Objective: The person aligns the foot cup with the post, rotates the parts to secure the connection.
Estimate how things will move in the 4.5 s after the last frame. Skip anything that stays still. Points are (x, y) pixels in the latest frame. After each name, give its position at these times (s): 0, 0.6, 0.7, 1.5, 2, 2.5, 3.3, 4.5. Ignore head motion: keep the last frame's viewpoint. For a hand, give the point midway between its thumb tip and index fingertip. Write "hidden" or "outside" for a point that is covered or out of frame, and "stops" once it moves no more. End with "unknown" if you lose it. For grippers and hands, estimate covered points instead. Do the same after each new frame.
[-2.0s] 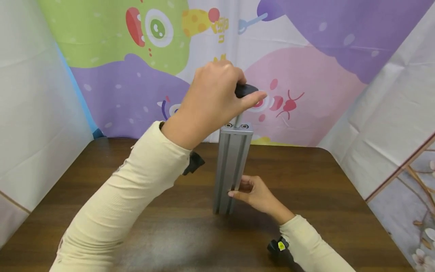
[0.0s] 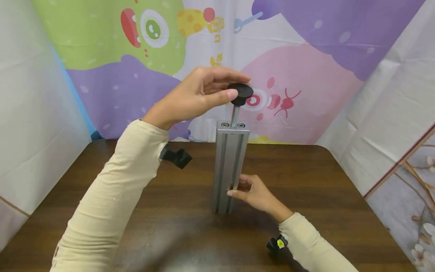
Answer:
left hand: (240, 89) (244, 86) (243, 96) (242, 88) (246, 90) (243, 99) (244, 89) (237, 91)

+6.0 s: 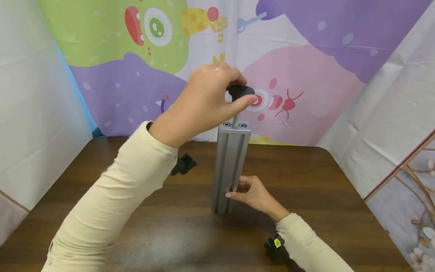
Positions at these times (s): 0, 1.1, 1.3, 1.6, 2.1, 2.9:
left hand: (246, 97) (241, 100) (242, 97) (245, 88) (248, 84) (241, 89)

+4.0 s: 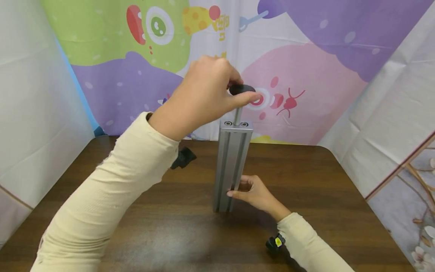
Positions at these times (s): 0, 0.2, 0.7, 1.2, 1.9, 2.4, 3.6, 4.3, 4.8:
left hand: (245, 100) (247, 93) (249, 89) (243, 101) (244, 93) (244, 100) (242, 95) (242, 97) (244, 94)

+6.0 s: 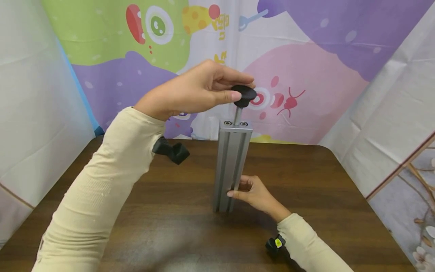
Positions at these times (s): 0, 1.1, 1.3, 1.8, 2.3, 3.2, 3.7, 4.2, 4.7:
left hand: (243, 92) (246, 98) (243, 95) (248, 87) (240, 102) (245, 89) (240, 99) (243, 102) (245, 99)

